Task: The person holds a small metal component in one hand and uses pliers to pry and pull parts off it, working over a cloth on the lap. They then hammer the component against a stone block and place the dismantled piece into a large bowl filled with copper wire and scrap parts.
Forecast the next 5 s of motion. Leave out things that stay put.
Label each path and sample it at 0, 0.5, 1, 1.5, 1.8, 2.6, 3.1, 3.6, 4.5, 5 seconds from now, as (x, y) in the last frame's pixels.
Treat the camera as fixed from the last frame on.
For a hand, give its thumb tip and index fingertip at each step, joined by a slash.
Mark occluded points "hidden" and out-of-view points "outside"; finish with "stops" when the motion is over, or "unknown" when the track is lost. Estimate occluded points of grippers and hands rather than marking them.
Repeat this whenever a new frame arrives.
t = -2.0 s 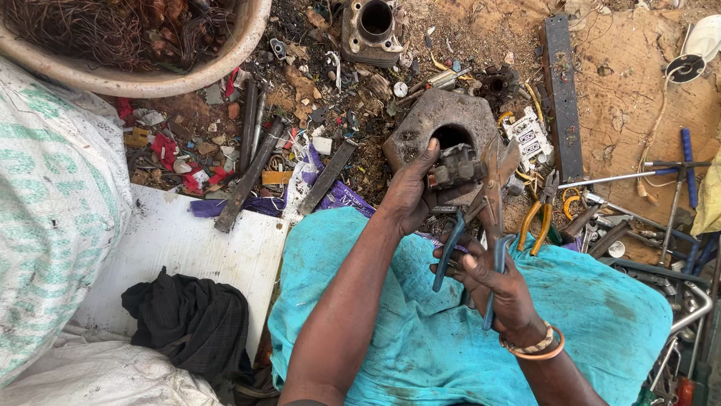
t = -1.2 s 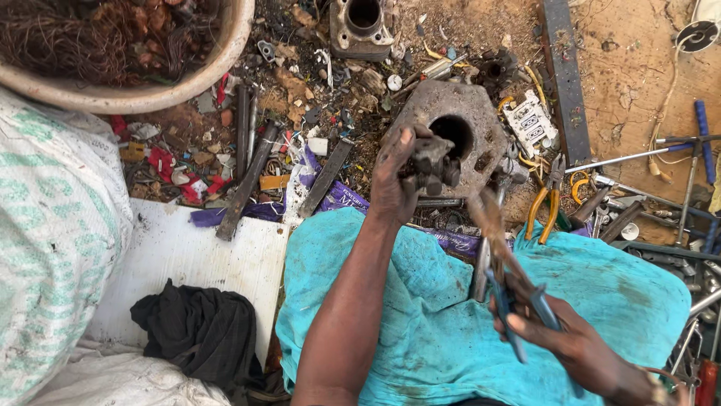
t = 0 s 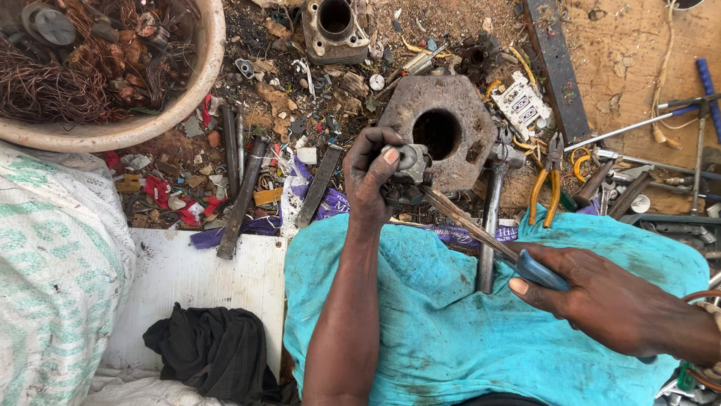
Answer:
blue-handled metal snips: (501, 248) (494, 245) (475, 251) (497, 247) (499, 246) (501, 242) (503, 236) (484, 230) (490, 256) (485, 257)
left hand: (391, 157)/(395, 143) (383, 162)/(391, 149) (368, 151)/(393, 142) (379, 149)/(392, 140) (381, 158)/(388, 145) (401, 166)/(400, 155) (400, 164)/(399, 153) (371, 157)/(382, 145) (372, 144)/(407, 140) (388, 160)/(400, 144)
right hand: (519, 287)/(533, 261) (521, 287)/(512, 248) (494, 300)/(488, 280) (516, 291)/(535, 296) (520, 289)/(540, 288) (519, 279)/(544, 280) (526, 275)/(533, 245) (519, 271)/(516, 215) (510, 302)/(489, 272) (509, 299)/(505, 307)

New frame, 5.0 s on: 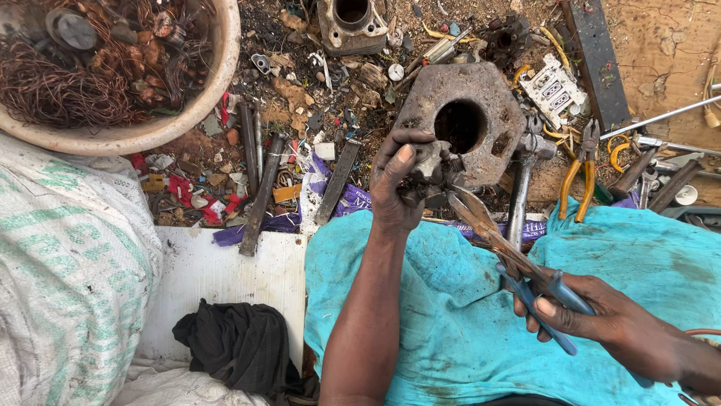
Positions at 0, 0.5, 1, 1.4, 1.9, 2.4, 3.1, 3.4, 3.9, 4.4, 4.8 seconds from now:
small metal stator with copper coils: (430, 170) (428, 175) (427, 174) (433, 177) (429, 182) (417, 173) (420, 178) (418, 180) (392, 175) (394, 170) (400, 170)
blue-handled metal snips: (509, 255) (511, 255) (512, 254) (515, 250) (485, 253) (509, 251) (507, 246) (499, 250) (455, 259) (437, 250) (449, 244)
left hand: (408, 156)/(421, 139) (407, 161)/(425, 147) (416, 171)/(422, 153) (435, 174)/(433, 157) (423, 177)/(417, 158) (390, 164)/(401, 149) (421, 177)/(415, 159) (412, 177)/(408, 158) (360, 166)/(369, 152) (360, 159)/(384, 146) (368, 155)/(396, 145)
right hand: (535, 299)/(530, 307) (540, 298)/(543, 307) (540, 298)/(552, 303) (544, 294)/(551, 269) (489, 286)/(506, 310) (523, 303)/(532, 255) (516, 290)/(522, 252) (512, 296)/(518, 259) (465, 296)/(446, 280) (455, 296)/(427, 288) (463, 290)/(448, 286)

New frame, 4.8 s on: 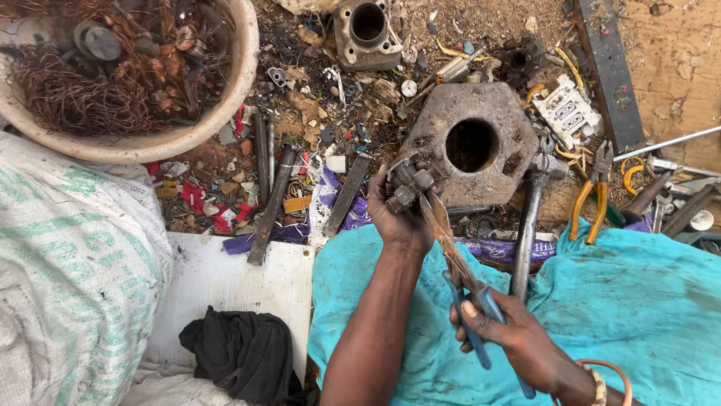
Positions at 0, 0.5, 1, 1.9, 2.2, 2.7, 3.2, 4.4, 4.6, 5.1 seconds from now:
blue-handled metal snips: (456, 262) (461, 276) (469, 268) (486, 263) (479, 261) (461, 268) (469, 264) (451, 271) (433, 269) (468, 260)
left hand: (378, 169)/(406, 160) (387, 165)/(418, 158) (379, 168)/(407, 153) (412, 203)/(418, 171) (414, 191)/(407, 182) (403, 190)/(397, 191) (389, 188)/(396, 186) (399, 188)/(394, 193) (394, 176)/(390, 179) (396, 180)/(398, 160)
right hand: (469, 310)/(454, 304) (476, 327)/(465, 322) (472, 322)/(473, 273) (487, 308)/(501, 256) (480, 308)/(483, 267) (471, 311)/(449, 295) (479, 314)/(465, 313) (468, 327)/(424, 307) (450, 323)/(408, 303) (470, 300)/(487, 254)

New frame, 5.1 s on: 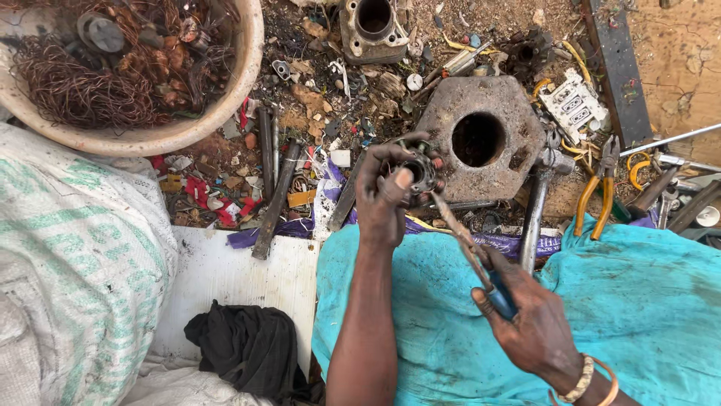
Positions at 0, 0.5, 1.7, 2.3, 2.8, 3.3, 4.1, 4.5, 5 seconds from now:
small metal stator with copper coils: (412, 174) (414, 177) (409, 174) (423, 165) (426, 160) (422, 159) (426, 152) (421, 150) (381, 166)
blue-handled metal snips: (473, 255) (475, 242) (499, 252) (488, 269) (478, 268) (474, 261) (481, 253) (478, 253) (487, 264)
left hand: (403, 175)/(404, 155) (418, 181)/(414, 160) (396, 173)/(402, 154) (378, 166)/(413, 134) (376, 148)/(421, 131) (371, 153)/(408, 144) (405, 149)/(406, 127) (407, 148)/(394, 115) (352, 153)/(372, 123)
right hand: (475, 296)/(492, 249) (488, 287)/(509, 224) (505, 304)/(479, 296) (500, 323)/(478, 299) (494, 322)/(472, 302) (501, 318)/(464, 295) (499, 303)/(468, 280) (489, 308)/(473, 277) (433, 363)/(435, 300)

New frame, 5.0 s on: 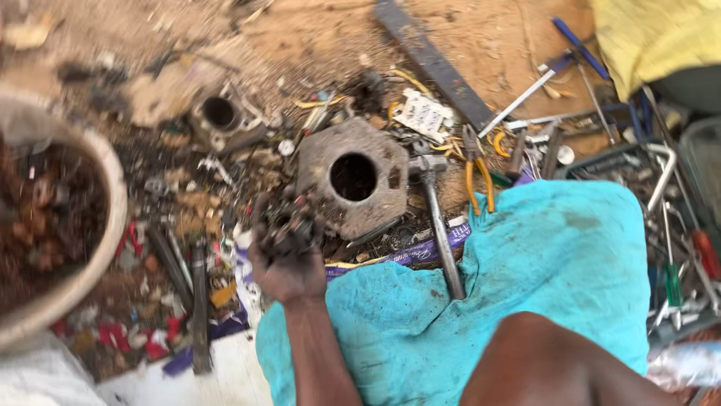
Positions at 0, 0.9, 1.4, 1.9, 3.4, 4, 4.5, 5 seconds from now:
small metal stator with copper coils: (290, 229) (320, 236) (331, 248) (341, 217) (322, 234) (313, 263) (316, 267) (323, 287)
blue-handled metal snips: (408, 277) (435, 288) (428, 271) (411, 254) (402, 292) (409, 309) (418, 304) (428, 320)
left hand: (257, 230)/(264, 196) (259, 243)/(309, 203) (268, 235)/(325, 218) (292, 219)/(327, 191) (292, 213)/(329, 192) (285, 233)/(315, 229) (279, 250)/(326, 227) (290, 273)/(340, 250)
right hand: (404, 391)/(384, 329) (451, 327)/(446, 269) (467, 311)/(460, 247) (431, 293)/(427, 282) (443, 331)/(431, 328) (447, 355)/(427, 308) (456, 348)/(437, 292) (472, 361)/(457, 318)

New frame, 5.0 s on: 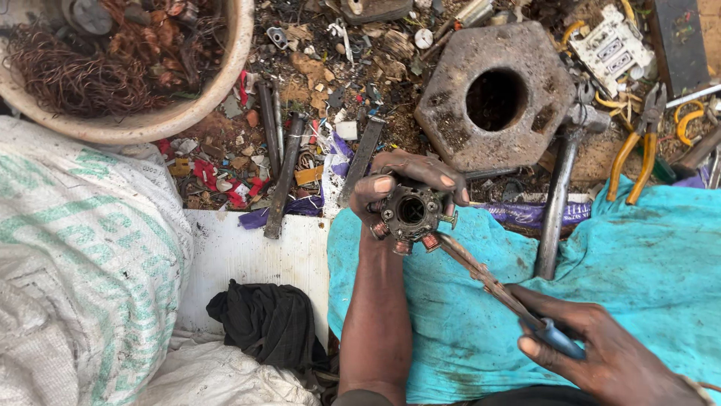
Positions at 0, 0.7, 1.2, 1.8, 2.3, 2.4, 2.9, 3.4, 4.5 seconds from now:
small metal stator with copper coils: (411, 212) (413, 196) (402, 189) (427, 152) (438, 154) (439, 153) (442, 153) (441, 155) (423, 146)
blue-handled metal snips: (497, 289) (474, 281) (464, 286) (632, 124) (636, 115) stops
left hand: (384, 184)/(445, 182) (375, 178)/(405, 147) (370, 163)/(380, 144) (390, 130)/(429, 109) (411, 129)/(441, 112) (412, 129)/(443, 110) (416, 129)/(445, 111) (419, 134)/(441, 114) (402, 136)/(415, 110)
right hand: (519, 345)/(517, 297) (484, 335)/(474, 291) (477, 347)/(462, 315) (601, 156)/(647, 132) (457, 177)/(465, 148) (453, 178)/(465, 144) (454, 180)/(470, 153) (459, 181)/(464, 159) (474, 202)/(458, 186)

